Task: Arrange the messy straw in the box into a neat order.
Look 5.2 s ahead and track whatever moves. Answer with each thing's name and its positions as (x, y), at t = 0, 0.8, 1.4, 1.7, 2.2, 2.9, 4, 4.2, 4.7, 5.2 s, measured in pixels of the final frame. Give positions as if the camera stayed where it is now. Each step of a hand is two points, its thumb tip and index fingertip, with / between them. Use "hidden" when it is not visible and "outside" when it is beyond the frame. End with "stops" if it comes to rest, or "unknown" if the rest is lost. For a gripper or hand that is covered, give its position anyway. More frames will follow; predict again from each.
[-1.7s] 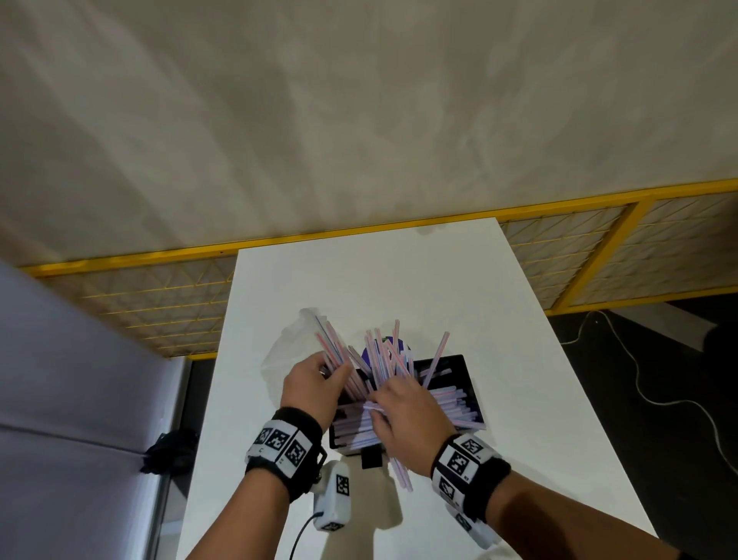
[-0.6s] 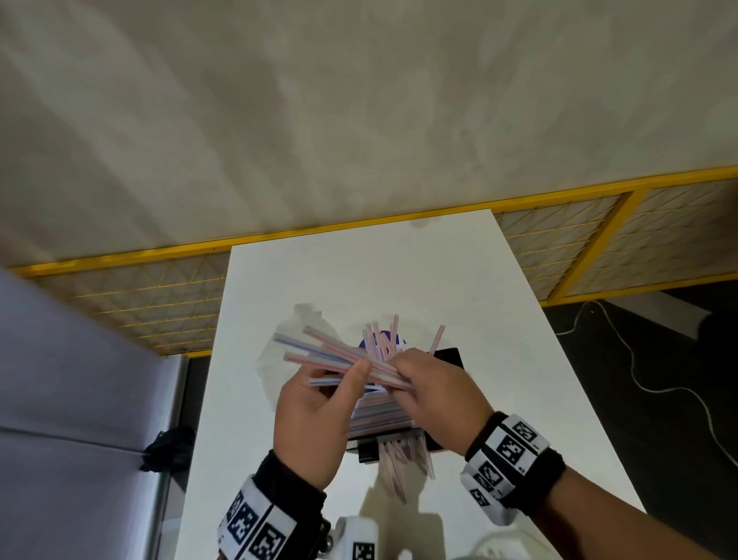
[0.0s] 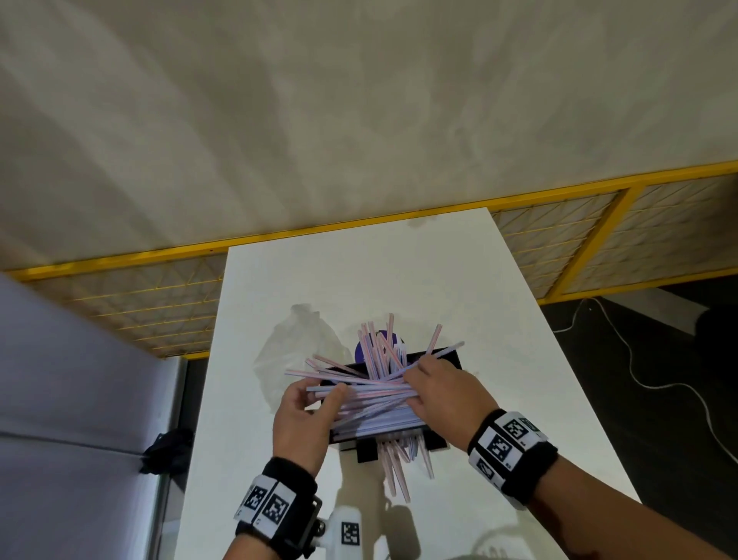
pile of pink and blue straws: (378, 410) (375, 410) (376, 410) (380, 408) (385, 410) (388, 405) (392, 397) stops
small bunch of straws: hidden hidden hidden hidden hidden hidden (398, 450) (399, 450) (396, 456) (386, 471)
left hand: (342, 384)/(323, 380) (335, 379)/(322, 380) (361, 408)/(352, 394) (353, 405)/(338, 380) (393, 430)/(376, 395) (383, 404)/(376, 388) (405, 445)/(410, 466) (412, 442)/(414, 465) (409, 469)/(410, 485) (381, 512)/(386, 528)
right hand: (409, 394)/(409, 382) (384, 439)/(388, 381) (401, 437)/(383, 383) (413, 432)/(405, 386) (403, 438)/(393, 395) (405, 430)/(399, 401) (425, 428)/(415, 427) (427, 428)/(414, 428) (427, 427)/(417, 428) (428, 422)/(418, 424)

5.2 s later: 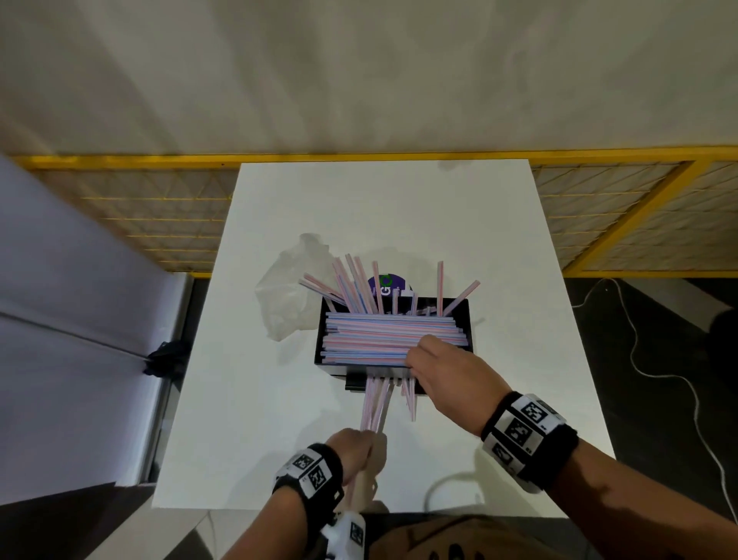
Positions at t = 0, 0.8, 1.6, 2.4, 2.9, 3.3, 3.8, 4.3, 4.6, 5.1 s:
small bunch of straws: (375, 409) (316, 346) (362, 320) hidden hidden hidden hidden hidden hidden hidden
small bunch of straws: hidden hidden (407, 393) (407, 393) (407, 393) (407, 393) (410, 379) (403, 382) (404, 387) (435, 421)
left hand: (363, 444)/(367, 458) (297, 402)/(270, 425) (362, 335)/(351, 304) (380, 350)/(369, 328) (377, 344)/(380, 335) (399, 359)/(393, 313) stops
right hand: (426, 370)/(415, 370) (381, 393)/(395, 386) (384, 337)/(393, 319) (408, 346)/(409, 330) (409, 399)/(407, 396) (436, 419)/(437, 413) (404, 394)/(410, 396) (396, 382)/(400, 395) (394, 398)/(394, 411) (472, 466)/(477, 483)

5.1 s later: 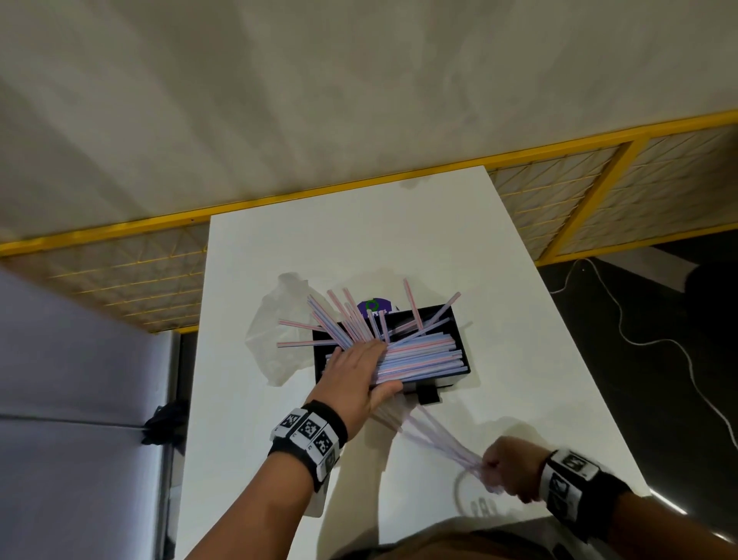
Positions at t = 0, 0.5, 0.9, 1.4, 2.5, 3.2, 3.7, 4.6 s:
pile of pink and blue straws: (397, 360) (384, 364) (384, 364) (367, 360) stops
small bunch of straws: (444, 440) (402, 370) (364, 343) (348, 340) hidden hidden hidden hidden
small bunch of straws: hidden (339, 314) (339, 314) (339, 314) (339, 314) (341, 313) (339, 316) (285, 306)
left hand: (398, 381)/(385, 343) (313, 348)/(324, 339) (324, 365)/(302, 349) (329, 359)/(320, 342) (318, 323)/(311, 325) (350, 327)/(359, 323) (354, 330)/(352, 335) (306, 304)/(304, 303)
right hand: (490, 476)/(497, 493) (472, 389)/(487, 401) (412, 336)/(415, 340) (377, 351)/(382, 342) (399, 342)/(400, 347) (357, 326)/(360, 328) (360, 334)/(351, 321) (356, 355)/(358, 313)

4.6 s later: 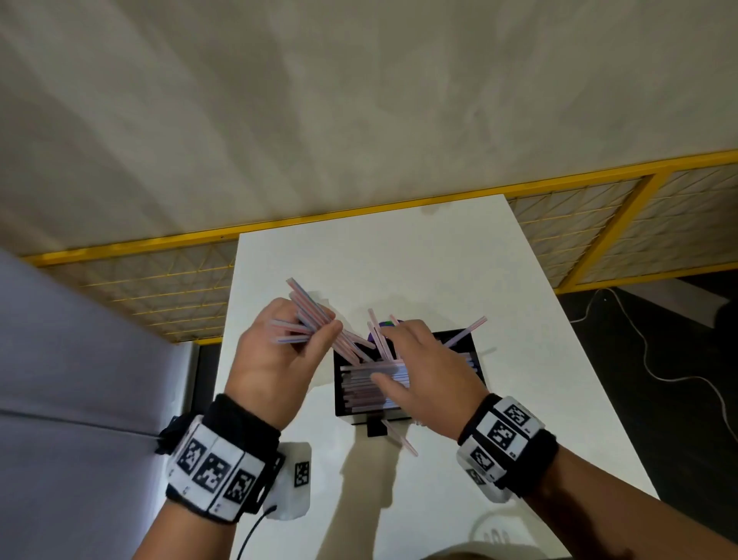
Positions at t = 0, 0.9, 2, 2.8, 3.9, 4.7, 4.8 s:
pile of pink and blue straws: (390, 383) (397, 381) (401, 380) (401, 372) (398, 378) (405, 379) (405, 379)
small bunch of straws: (323, 324) (388, 371) hidden hidden hidden hidden hidden
left hand: (335, 323)/(334, 322) (392, 378)/(381, 359) (407, 390)/(396, 368) (399, 390)/(392, 371) (335, 385)/(337, 380) (424, 421)/(428, 433) (423, 419)/(432, 432)
right hand: (378, 375)/(381, 334) (406, 369)/(412, 371) (415, 413)/(408, 377) (414, 404)/(404, 375) (428, 404)/(421, 380) (448, 402)/(447, 401) (448, 403)/(449, 403)

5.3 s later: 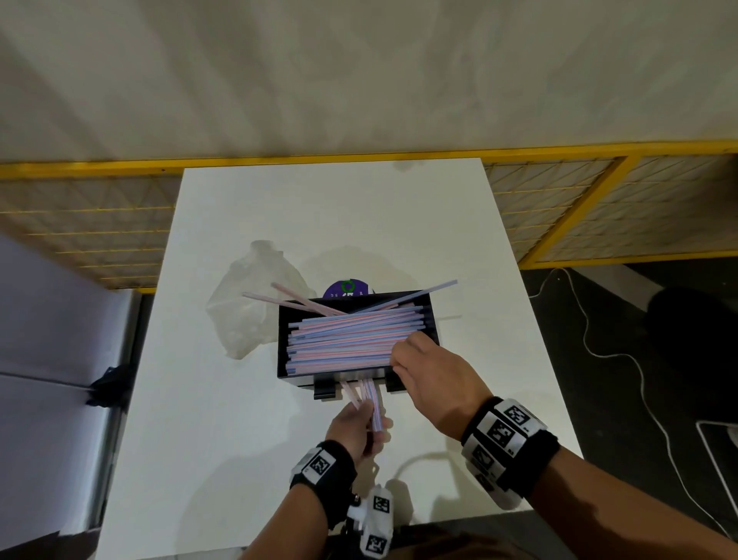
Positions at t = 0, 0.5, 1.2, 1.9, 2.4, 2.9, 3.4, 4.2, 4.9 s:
small bunch of straws: (368, 400) (368, 394) (359, 414) (346, 362) (329, 305) hidden hidden hidden hidden
small bunch of straws: hidden (288, 305) (288, 305) (288, 305) (288, 305) (288, 305) (288, 305) (288, 305) (310, 293)
left hand: (367, 403)/(379, 416) (387, 396)/(372, 405) (355, 432)/(352, 446) (342, 383)/(355, 387) (367, 333)/(367, 328) (325, 338)/(310, 332) (381, 358)/(360, 318) (277, 312)/(250, 312) (335, 300)/(327, 289)
right hand: (401, 373)/(401, 372) (401, 365)/(400, 366) (406, 368)/(402, 368) (361, 404)/(356, 361) (347, 310)/(351, 309) (366, 346)/(368, 344) (436, 303)/(423, 291) (374, 314)/(369, 311) (351, 320)/(344, 314)

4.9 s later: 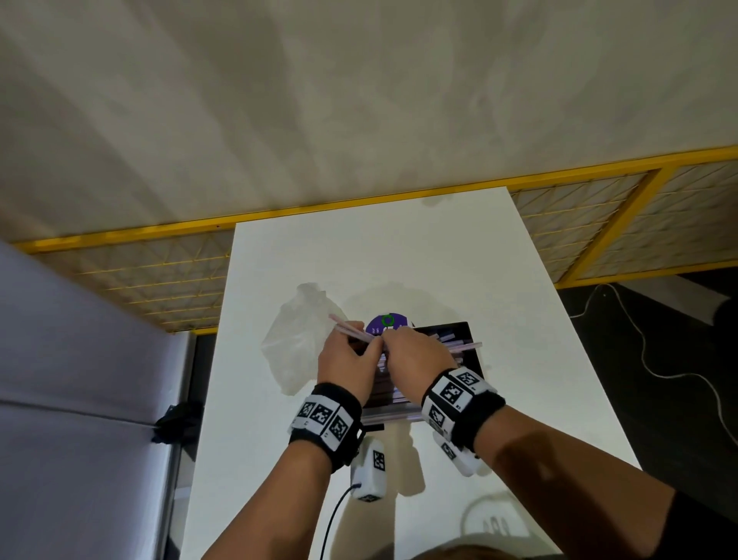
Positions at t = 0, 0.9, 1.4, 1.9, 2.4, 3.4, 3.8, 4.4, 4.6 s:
pile of pink and blue straws: (398, 381) (388, 376) (398, 384) (398, 384) (407, 370) (403, 369) (401, 370) (407, 373) (415, 368)
small bunch of straws: (357, 333) (314, 324) (358, 359) (362, 365) hidden hidden hidden hidden hidden
pink straw: hidden hidden hidden hidden hidden (420, 343) (410, 346) (428, 339) (443, 332)
left hand: (380, 337)/(371, 327) (330, 323)/(328, 321) (369, 357)/(366, 355) (375, 362)/(378, 369) (410, 359)/(403, 347) (449, 395)/(421, 359) (427, 394)/(412, 349) (444, 394)/(421, 354) (442, 384)/(420, 360)
right hand: (395, 355)/(388, 350) (415, 369)/(411, 367) (421, 361)/(413, 355) (403, 364)/(404, 357) (418, 406)/(408, 348) (430, 352)/(426, 356) (419, 341)/(415, 339) (442, 340)/(427, 342) (472, 324)/(469, 324)

